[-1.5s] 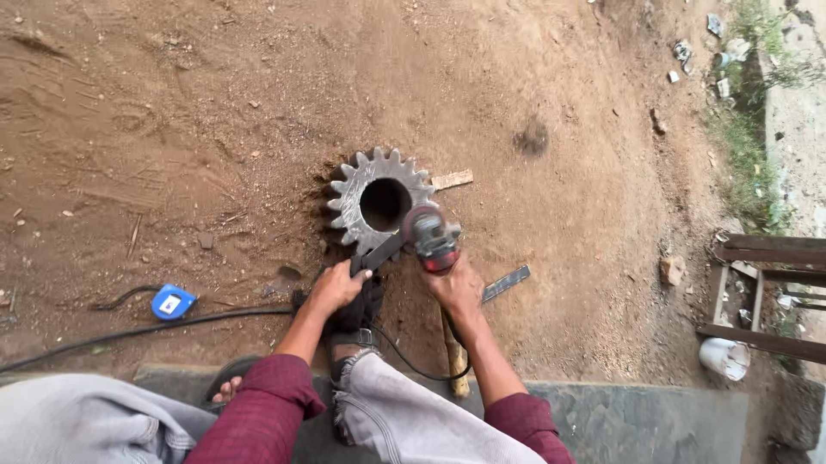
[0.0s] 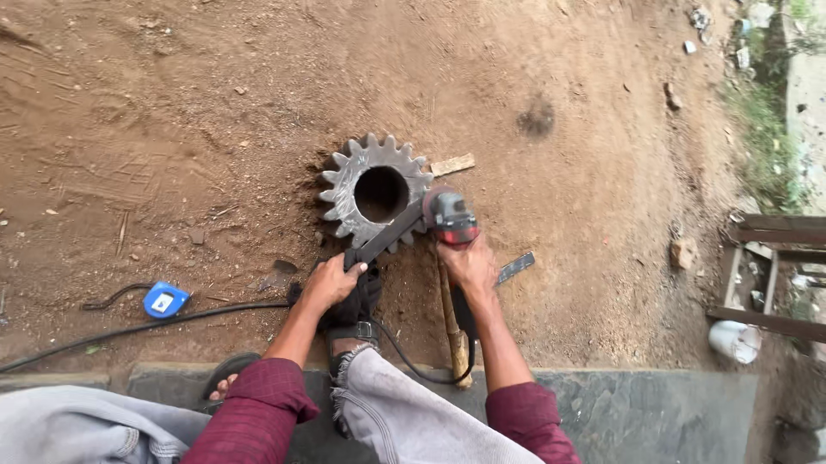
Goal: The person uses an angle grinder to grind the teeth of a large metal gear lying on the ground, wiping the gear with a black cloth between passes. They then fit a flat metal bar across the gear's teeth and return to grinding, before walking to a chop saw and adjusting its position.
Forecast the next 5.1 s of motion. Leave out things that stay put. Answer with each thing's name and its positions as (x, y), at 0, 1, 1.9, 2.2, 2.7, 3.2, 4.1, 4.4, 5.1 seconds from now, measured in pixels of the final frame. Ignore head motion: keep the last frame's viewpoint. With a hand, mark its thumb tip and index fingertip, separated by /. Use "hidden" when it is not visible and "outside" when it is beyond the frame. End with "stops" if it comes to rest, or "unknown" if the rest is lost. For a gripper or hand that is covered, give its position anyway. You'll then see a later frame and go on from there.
red and black angle grinder: (456, 237) (450, 252) (439, 258) (448, 250) (433, 264) (443, 245) (448, 251) stops
black cloth: (351, 294) (353, 292) (352, 294) (351, 294) (352, 294) (350, 293) (331, 277) stops
right hand: (443, 247)/(469, 231) (436, 260)/(468, 247) (426, 275)/(462, 256) (429, 264)/(461, 251) (419, 266)/(447, 257) (425, 258)/(462, 242) (434, 265)/(468, 252) stops

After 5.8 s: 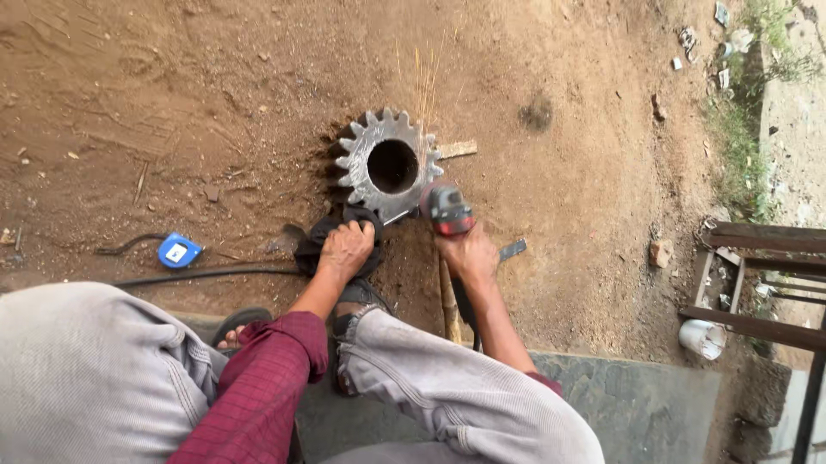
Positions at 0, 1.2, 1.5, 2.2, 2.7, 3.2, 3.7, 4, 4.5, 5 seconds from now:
red and black angle grinder: (453, 227) (442, 232) (457, 225) (453, 240) (448, 225) (444, 227) (444, 245) (462, 240) (448, 249) (423, 240)
black cloth: (336, 240) (333, 240) (333, 240) (358, 256) (359, 262) (357, 259) (346, 243) (350, 245) (367, 260) (367, 259)
left hand: (362, 232)/(361, 224) (367, 233)/(365, 216) (366, 231)/(368, 218) (369, 237)/(349, 232) (370, 246)/(356, 245) (373, 242)/(356, 237) (371, 245)/(353, 242) (370, 247)/(349, 246) (352, 257)/(346, 249) (351, 254)/(344, 250)
right hand: (436, 239)/(467, 231) (428, 240)/(464, 227) (444, 234)/(472, 228) (435, 241)/(462, 235) (435, 236)/(460, 227) (431, 240)/(457, 230) (429, 253)/(451, 242) (446, 242)/(466, 241) (433, 252)/(455, 249) (413, 249)/(439, 234)

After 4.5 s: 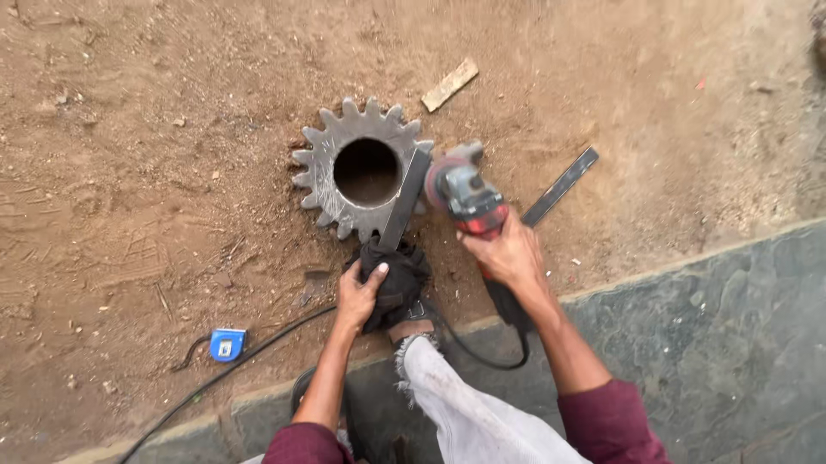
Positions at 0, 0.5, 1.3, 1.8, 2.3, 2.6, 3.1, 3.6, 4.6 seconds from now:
red and black angle grinder: (481, 222) (442, 230) (451, 262) (489, 205) (591, 285) (603, 278) (652, 286) (626, 367) (609, 380)
flat steel bar: (405, 200) (396, 217) (400, 199) (401, 196) (394, 209) (394, 209) (394, 209) (394, 209) (419, 178)
black cloth: (392, 280) (392, 279) (389, 278) (385, 277) (259, 321) stops
wooden-handled hammer: (470, 152) (470, 152) (470, 152) (470, 152) (470, 152) (470, 152) (470, 152) (470, 152) (527, 298)
left hand: (385, 267)/(379, 256) (382, 265)/(377, 258) (382, 248)/(377, 245) (370, 260)/(362, 252) (460, 343)/(453, 305) (518, 336)/(549, 308) (588, 352)/(565, 283) (348, 241)/(332, 237) (424, 212)/(449, 228)
right hand: (463, 237)/(493, 214) (437, 246)/(463, 211) (431, 246)/(463, 220) (455, 203)/(492, 180) (587, 244)/(580, 231) (608, 244)/(588, 235) (644, 280)/(611, 261) (620, 349)/(598, 340) (484, 261)/(516, 232)

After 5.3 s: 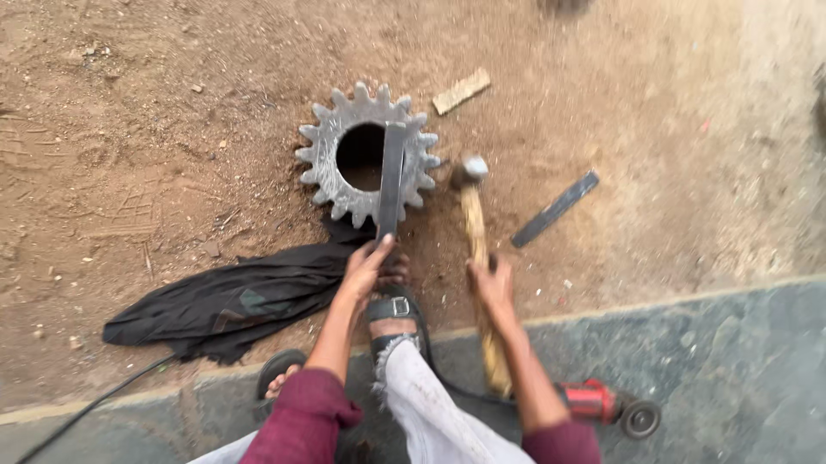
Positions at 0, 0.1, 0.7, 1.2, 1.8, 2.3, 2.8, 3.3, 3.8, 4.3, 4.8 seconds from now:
flat steel bar: (391, 180) (393, 184) (424, 160) (414, 186) (405, 210) (418, 183) (429, 161) (430, 163) (431, 154) (441, 161) (423, 175)
wooden-handled hammer: (478, 251) (475, 264) (487, 249) (527, 267) (436, 232) (473, 276) (470, 284) (468, 284) (467, 286) (465, 285) (469, 279)
left hand: (387, 236)/(397, 251) (382, 234)/(392, 244) (400, 203)/(393, 229) (389, 228)/(383, 250) (380, 249)/(376, 266) (387, 224)/(429, 249) (377, 183)/(463, 210) (418, 197)/(467, 206) (429, 190)/(458, 210) (436, 197)/(461, 214) (399, 224)/(409, 239)
right hand: (468, 255)/(476, 253) (466, 274)/(471, 274) (489, 265)/(483, 241) (491, 267)/(484, 254) (467, 246)/(477, 228) (472, 253)/(476, 272) (466, 262)/(471, 282) stops

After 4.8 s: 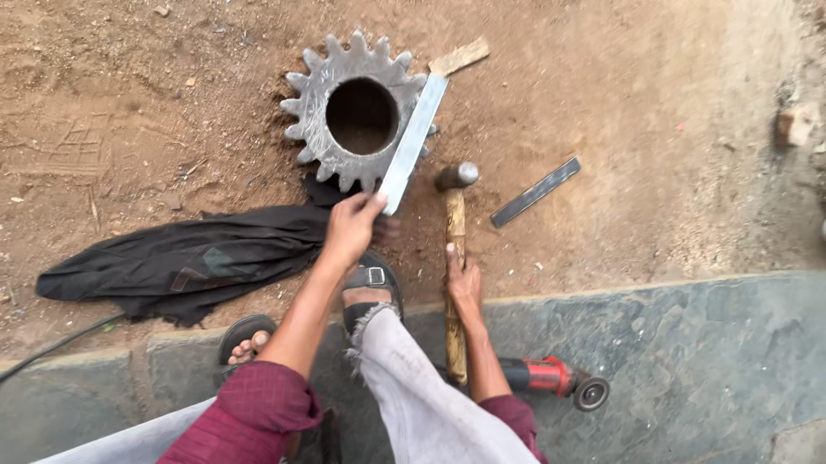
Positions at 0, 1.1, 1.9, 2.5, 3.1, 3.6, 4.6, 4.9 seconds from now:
flat steel bar: (412, 143) (407, 163) (424, 136) (425, 145) (382, 130) (388, 136) (412, 110) (443, 159)
wooden-handled hammer: (456, 251) (452, 257) (450, 261) (454, 255) (465, 240) (454, 210) (452, 254) (454, 254)
left hand: (385, 191)/(392, 208) (387, 216)/(405, 230) (417, 158)/(445, 187) (390, 145)/(446, 196) (335, 184)/(332, 182) (335, 197)/(335, 195) (394, 139)/(396, 128) (394, 167)/(384, 165)
right hand: (449, 239)/(451, 259) (447, 247)/(446, 266) (446, 250)/(444, 273) (448, 252)/(446, 272) (463, 265)/(454, 274) (449, 238)/(460, 230) (438, 251)/(444, 260) (440, 252)/(445, 263)

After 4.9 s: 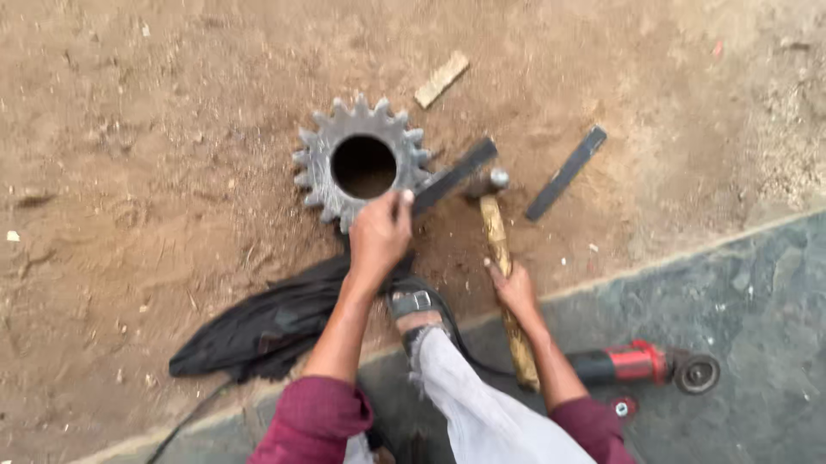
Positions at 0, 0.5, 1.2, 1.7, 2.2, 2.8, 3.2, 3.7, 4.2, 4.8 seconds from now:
flat steel bar: (449, 177) (391, 187) (391, 187) (390, 180) (423, 198) (394, 191) (399, 176) (403, 177) (396, 182) (394, 175)
black cloth: (277, 325) (277, 325) (344, 300) (336, 301) (343, 294) (360, 283) (408, 243) (413, 244) (385, 253) (419, 244)
left hand: (406, 199)/(399, 199) (344, 215)/(336, 213) (392, 281)/(395, 278) (412, 241)/(381, 248) (400, 255)/(399, 249) (388, 253)/(397, 256) (352, 216)/(412, 219) (386, 223)/(417, 230) (413, 245)/(383, 246) (419, 230)/(422, 239)

